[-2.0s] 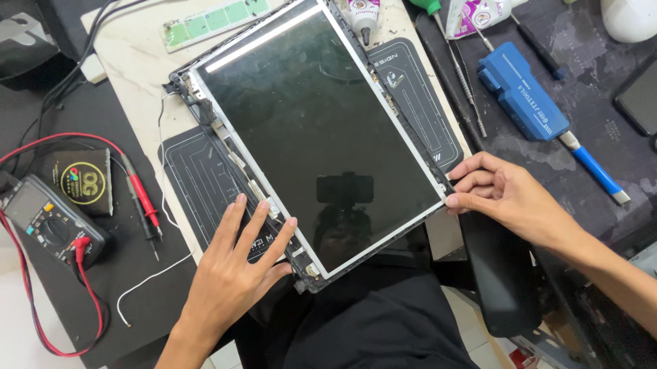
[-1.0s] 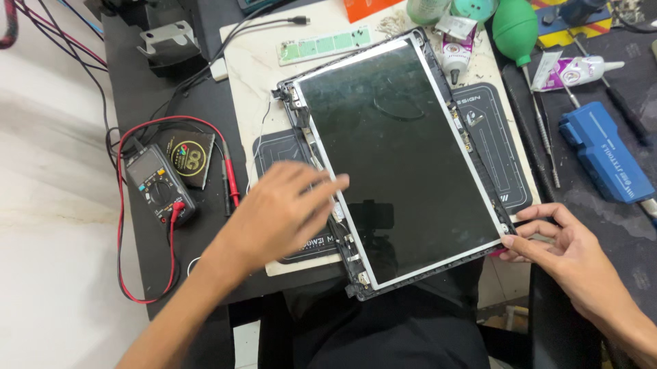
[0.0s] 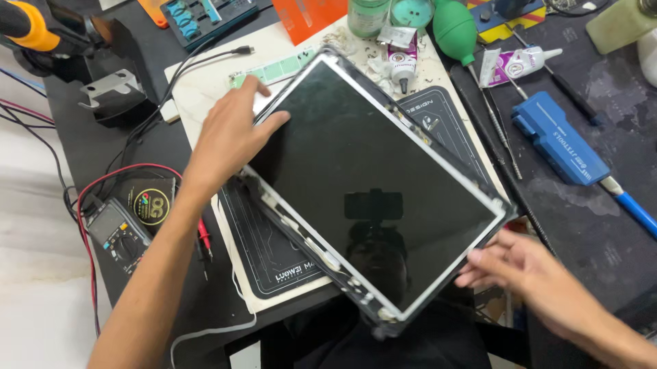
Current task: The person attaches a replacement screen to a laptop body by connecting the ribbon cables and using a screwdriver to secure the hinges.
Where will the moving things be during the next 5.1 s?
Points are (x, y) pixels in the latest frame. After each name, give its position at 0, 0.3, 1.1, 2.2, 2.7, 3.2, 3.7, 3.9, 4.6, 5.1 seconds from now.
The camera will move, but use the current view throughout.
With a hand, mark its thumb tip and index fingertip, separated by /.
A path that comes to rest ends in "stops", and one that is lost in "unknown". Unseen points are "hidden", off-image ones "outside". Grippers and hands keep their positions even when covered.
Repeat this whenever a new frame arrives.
laptop screen assembly: (370, 190) (385, 202) (373, 197) (596, 175) stops
blue-handled brush: (633, 208) (633, 208) (633, 208) outside (634, 120) stops
left hand: (286, 116)/(262, 93) (272, 186)/(243, 147) (284, 243)/(258, 199) (552, 215)/(569, 192) (575, 212)/(603, 185) (574, 201)/(611, 182) (587, 188)/(588, 175) outside/(633, 203) outside outside
right hand: (475, 250)/(467, 249) (519, 189)/(505, 184) (470, 172)/(472, 139) outside (645, 266)/outside outside outside outside outside outside

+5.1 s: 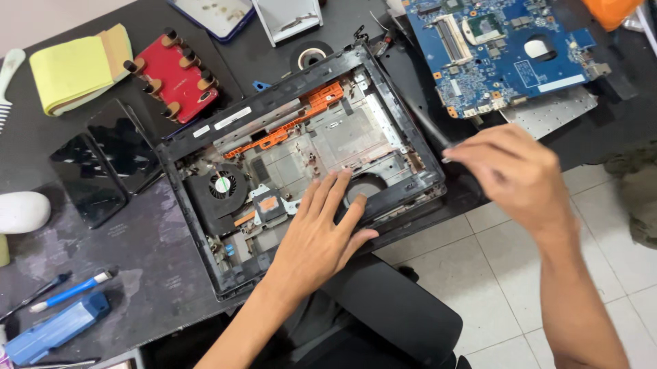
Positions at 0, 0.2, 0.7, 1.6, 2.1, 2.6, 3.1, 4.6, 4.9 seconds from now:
metal hinge bracket: (416, 111) (415, 102) (412, 107) (247, 285) outside outside outside hidden outside
metal hinge bracket: hidden hidden (414, 104) (228, 300) outside outside outside outside outside
left hand: (376, 233)/(360, 197) (367, 239)/(346, 207) (386, 156)/(386, 158) (300, 193)/(310, 189) outside outside outside outside outside
right hand: (468, 152)/(452, 147) (466, 137)/(465, 136) (456, 142)/(434, 140) (372, 205)/(359, 207) outside/(171, 363) outside outside outside outside

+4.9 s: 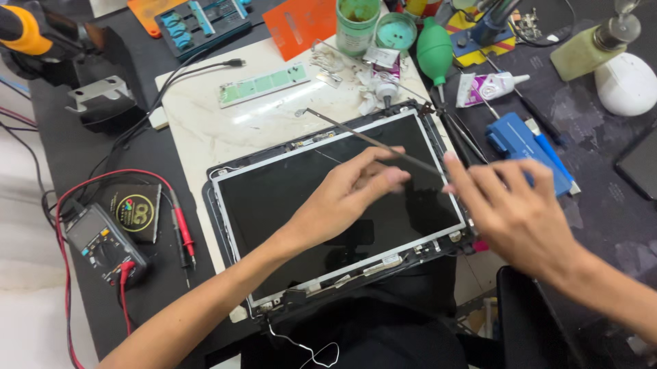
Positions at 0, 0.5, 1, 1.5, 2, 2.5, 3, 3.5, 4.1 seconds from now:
metal hinge bracket: (385, 148) (393, 178) (422, 172) (468, 172) (461, 174) (476, 153) (459, 171) (454, 171) (450, 166)
left hand: (391, 178)/(398, 157) (391, 166)/(402, 178) (431, 166)/(434, 183) (458, 182)/(454, 175) (414, 156)/(414, 139) (401, 113)/(416, 95) (389, 127)/(412, 104) (390, 127)/(411, 105) (395, 131)/(412, 102)
right hand: (457, 192)/(454, 156) (470, 251)/(458, 220) (514, 275)/(485, 248) (547, 272)/(521, 246) (531, 261)/(502, 241) (540, 251)/(516, 229) (528, 262)/(498, 241) (528, 264)/(493, 240) (513, 259)/(480, 236)

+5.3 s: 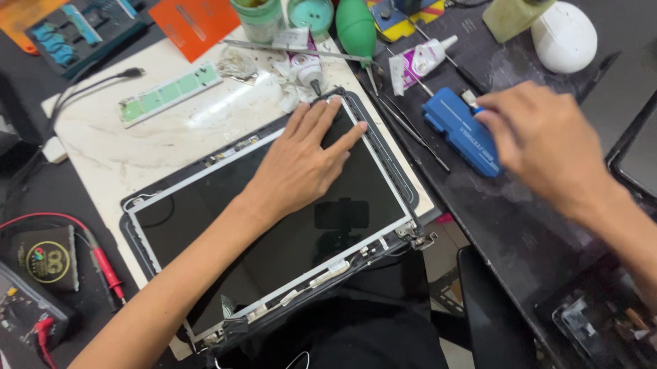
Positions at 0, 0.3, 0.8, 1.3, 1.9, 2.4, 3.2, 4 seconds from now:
blue-handled brush: (479, 111) (502, 127) (493, 125) stops
black precision screwdriver: (462, 70) (462, 70) (486, 59) (440, 35) (384, 31) (341, 54) hidden hidden
left hand: (341, 158)/(361, 120) (351, 157)/(361, 120) (350, 160)/(358, 120) (353, 156)/(359, 117) (355, 161)/(363, 118) (357, 163)/(361, 117) (202, 93)/(190, 82) (315, 170)/(310, 154)
right hand: (479, 126)/(483, 113) (490, 99)/(490, 76) (539, 68)/(555, 66) (518, 95)/(528, 63) (420, 149)/(384, 111) (402, 155)/(380, 113) unknown

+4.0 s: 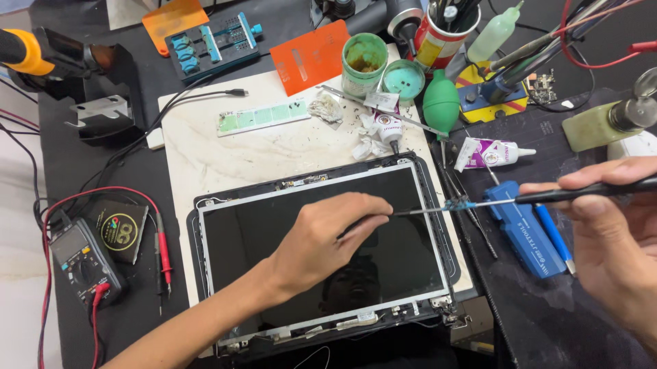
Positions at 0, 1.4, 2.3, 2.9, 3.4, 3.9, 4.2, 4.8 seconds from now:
black precision screwdriver: (534, 198) (477, 138) (430, 125) (440, 128) (434, 127) (438, 131) (436, 130) (431, 120)
left hand: (382, 224)/(383, 209) (397, 220)/(401, 178) (402, 217)/(405, 180) stops
right hand: (585, 199)/(606, 178) (479, 145)/(484, 119) (432, 129)/(476, 93) (456, 119)/(497, 97) (444, 124)/(485, 97) (448, 119)/(487, 96) (446, 116)/(481, 91) (447, 113)/(472, 85)

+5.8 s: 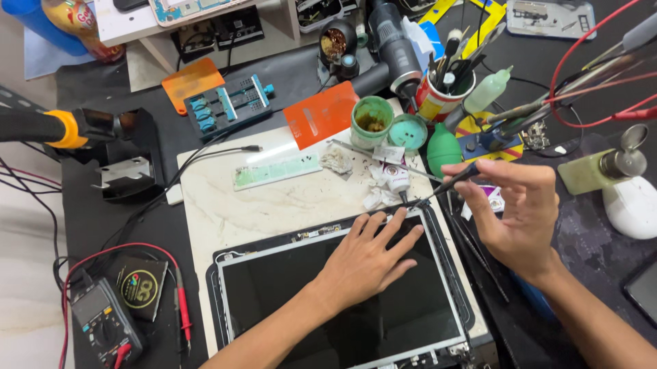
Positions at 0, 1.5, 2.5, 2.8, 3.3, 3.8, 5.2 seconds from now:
black precision screwdriver: (446, 187) (451, 186) (457, 184) (463, 187) (450, 171) (442, 185) (448, 184)
right hand: (464, 187)/(491, 161) (468, 194)/(506, 162) (471, 189)/(501, 156) (474, 187)/(481, 167) (459, 178)/(496, 142) (451, 201)/(480, 164) (430, 204)/(445, 200)

